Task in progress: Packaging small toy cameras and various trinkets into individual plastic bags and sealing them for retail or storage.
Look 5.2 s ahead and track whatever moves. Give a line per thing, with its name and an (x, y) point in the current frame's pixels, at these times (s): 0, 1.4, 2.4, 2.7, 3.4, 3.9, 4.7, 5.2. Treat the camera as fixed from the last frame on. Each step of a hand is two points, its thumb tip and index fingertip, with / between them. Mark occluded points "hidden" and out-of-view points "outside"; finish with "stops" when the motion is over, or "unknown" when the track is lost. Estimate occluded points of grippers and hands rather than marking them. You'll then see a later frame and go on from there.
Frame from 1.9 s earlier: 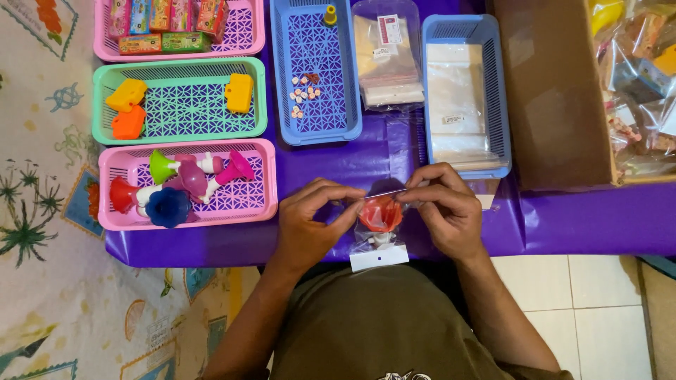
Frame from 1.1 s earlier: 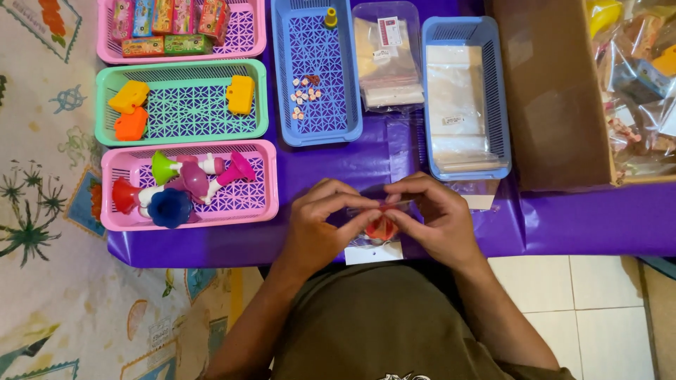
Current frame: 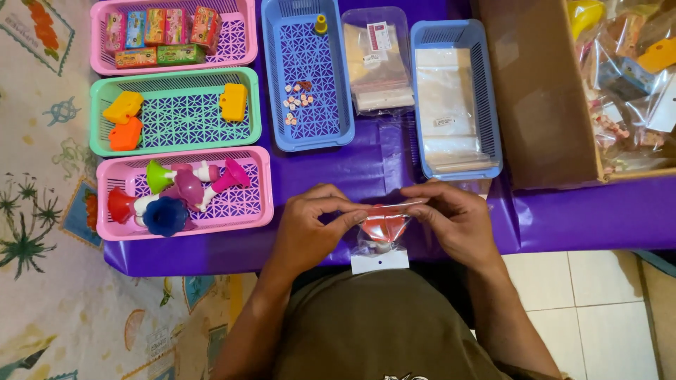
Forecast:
bagged red toy trumpet: (382, 232) (432, 220) (630, 78) stops
small clear plastic bag: hidden hidden (376, 78) (376, 78) (376, 78) (377, 83) (384, 139) (362, 206)
left hand: (365, 211)/(367, 208) (399, 203)/(401, 184) (363, 213)/(367, 192) (362, 220)/(368, 200) (364, 221)/(369, 201) (366, 221)/(370, 202) (360, 206)/(356, 177) (353, 221)/(337, 171)
right hand: (409, 208)/(406, 189) (439, 239)/(436, 207) (395, 109)/(389, 103) (388, 112)/(395, 107) (396, 108)/(388, 103) (379, 122)/(382, 86) (400, 121)/(399, 118) (378, 206)/(386, 173)

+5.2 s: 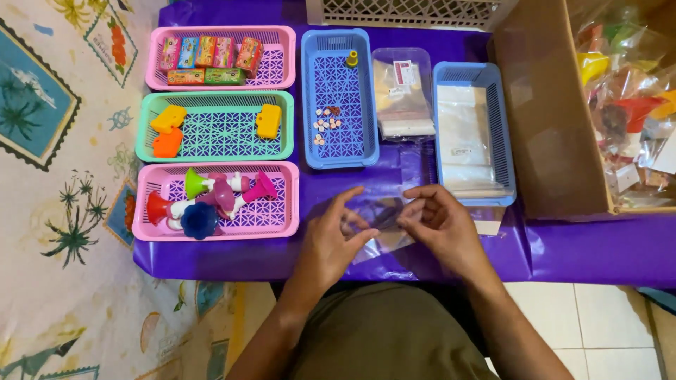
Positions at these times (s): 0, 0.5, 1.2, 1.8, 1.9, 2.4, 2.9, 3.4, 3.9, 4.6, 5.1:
small clear plastic bag: (382, 224) (375, 219) (364, 214) stops
orange toy camera with green lens: (167, 144) (167, 144) (154, 145) (185, 139) (202, 150) (339, 214) (375, 228) (388, 227) (389, 231) stops
left hand: (376, 236)/(364, 189) (353, 236)/(350, 194) (174, 212)/(148, 196) (149, 193)/(114, 178) (178, 184)/(117, 161) (323, 233)/(302, 197) (360, 244)/(353, 202) (374, 239)/(366, 211) (375, 239)/(369, 213) (374, 237)/(370, 210) (375, 242)/(367, 215)
right hand: (400, 224)/(408, 193) (396, 231)/(396, 195) (174, 154)/(148, 157) (170, 143)/(149, 107) (189, 154)/(161, 117) (344, 230)/(342, 185) (374, 245)/(377, 213) (383, 241)/(401, 222) (383, 249)/(397, 223) (392, 248)/(385, 222) (393, 256)/(397, 218)

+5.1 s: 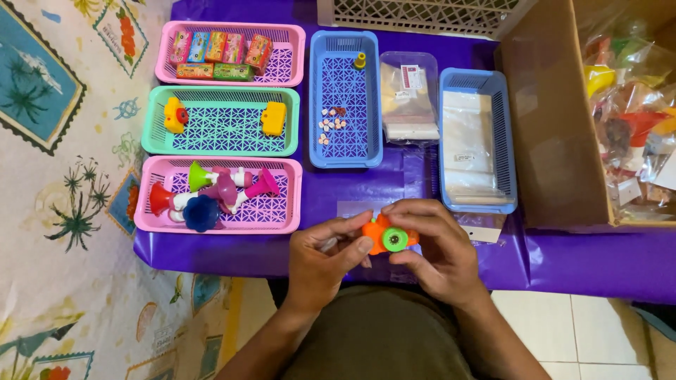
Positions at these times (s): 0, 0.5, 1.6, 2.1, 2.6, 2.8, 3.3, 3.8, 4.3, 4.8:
orange toy camera with green lens: (390, 235) (403, 238) (403, 237) (403, 237) (407, 241) (399, 241) (400, 239) (400, 240) (399, 234) (405, 241)
left hand: (373, 242)/(366, 215) (386, 248)/(379, 219) (386, 247)/(381, 218) (384, 244)/(381, 219) (385, 246)/(387, 219) (377, 243)/(381, 220) (378, 239)/(381, 215) (383, 242)/(382, 220) (396, 245)/(390, 215) (401, 249)/(400, 229)
right hand: (390, 256)/(396, 218) (393, 260)/(408, 221) (392, 253)/(412, 232) (394, 254)/(411, 232) (397, 262)/(422, 240) (392, 267)/(412, 238) (420, 240)/(415, 225) (433, 230)/(415, 223) (422, 239)/(417, 221) (420, 247)/(417, 228)

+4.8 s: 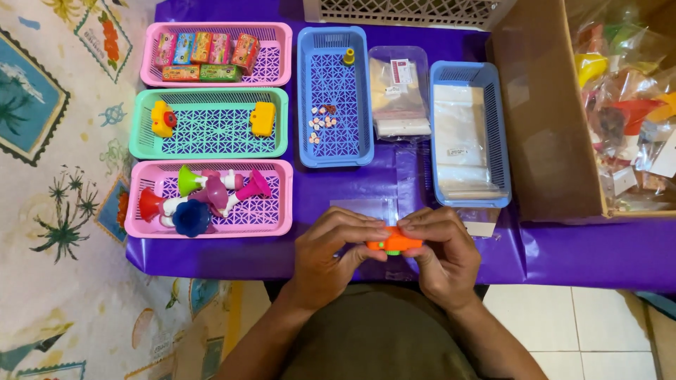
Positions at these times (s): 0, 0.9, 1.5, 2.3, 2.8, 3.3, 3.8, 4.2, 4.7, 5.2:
orange toy camera with green lens: (394, 242) (393, 234) (409, 238) (399, 242) (415, 265) (398, 262) (384, 250) (388, 255) (392, 232) (401, 242)
left hand: (390, 251)/(388, 231) (377, 229)/(375, 208) (399, 258)/(389, 213) (393, 250)/(390, 234) (406, 271)/(406, 258) (395, 271)/(393, 248) (385, 243)/(386, 244) (390, 246)/(392, 244) (393, 242)/(385, 221) (403, 251)/(400, 232)
right hand: (410, 248)/(407, 228) (421, 241)/(412, 213) (420, 248)/(428, 230) (396, 259)/(413, 221) (416, 285)/(421, 251) (420, 265)/(411, 247) (390, 270)/(406, 244) (396, 271)/(409, 250) (416, 240)/(423, 218) (410, 251)/(419, 241)

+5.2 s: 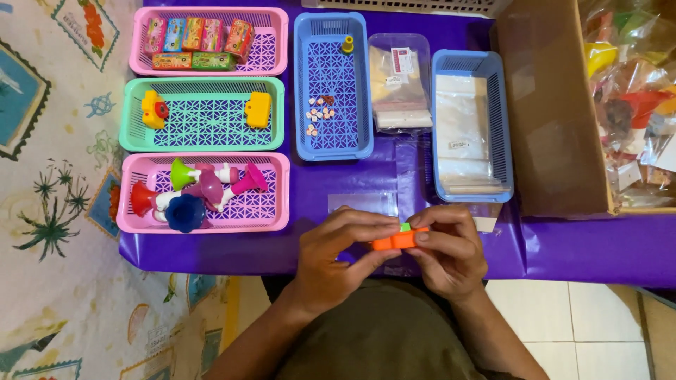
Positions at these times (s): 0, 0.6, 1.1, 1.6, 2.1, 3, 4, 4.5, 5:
small clear plastic bag: (364, 204) (364, 204) (364, 204) (364, 204) (383, 226) (376, 226) (370, 219) (370, 217) (376, 223)
orange toy camera with green lens: (400, 239) (404, 233) (404, 225) (401, 216) (408, 214) (399, 223) (374, 226) (366, 227) (366, 226)
left hand: (403, 249)/(399, 229) (392, 247)/(383, 224) (390, 241)/(378, 216) (391, 226)/(386, 213) (369, 221)/(370, 219) (367, 218)/(364, 216) (378, 249)/(380, 216) (372, 239)/(375, 218) (367, 237)/(369, 209)
right hand: (410, 247)/(419, 237) (423, 238)/(431, 225) (420, 226)/(425, 211) (408, 222)/(412, 201) (417, 222)/(424, 204) (415, 227)/(411, 225) (389, 227)/(388, 222) (386, 216)/(390, 207) (380, 235)/(388, 237)

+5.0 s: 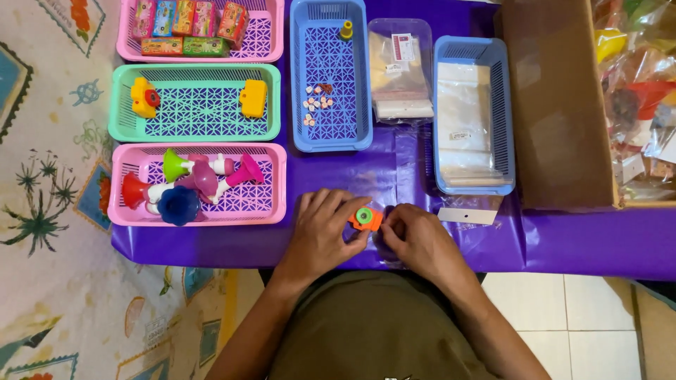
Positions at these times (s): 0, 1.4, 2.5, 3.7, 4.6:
small clear plastic bag: (376, 216) (363, 222) (363, 225) (379, 227) (373, 205)
orange toy camera with green lens: (365, 218) (356, 208) (347, 205) (362, 226) (370, 212)
left hand: (366, 229)/(369, 201) (362, 249)/(349, 173) (375, 255)/(347, 170) (375, 243)/(373, 196) (356, 199)/(357, 191)
right hand: (380, 228)/(388, 229) (376, 216)/(380, 205) (360, 212)/(361, 201) (371, 227)/(376, 219) (391, 205)/(391, 197)

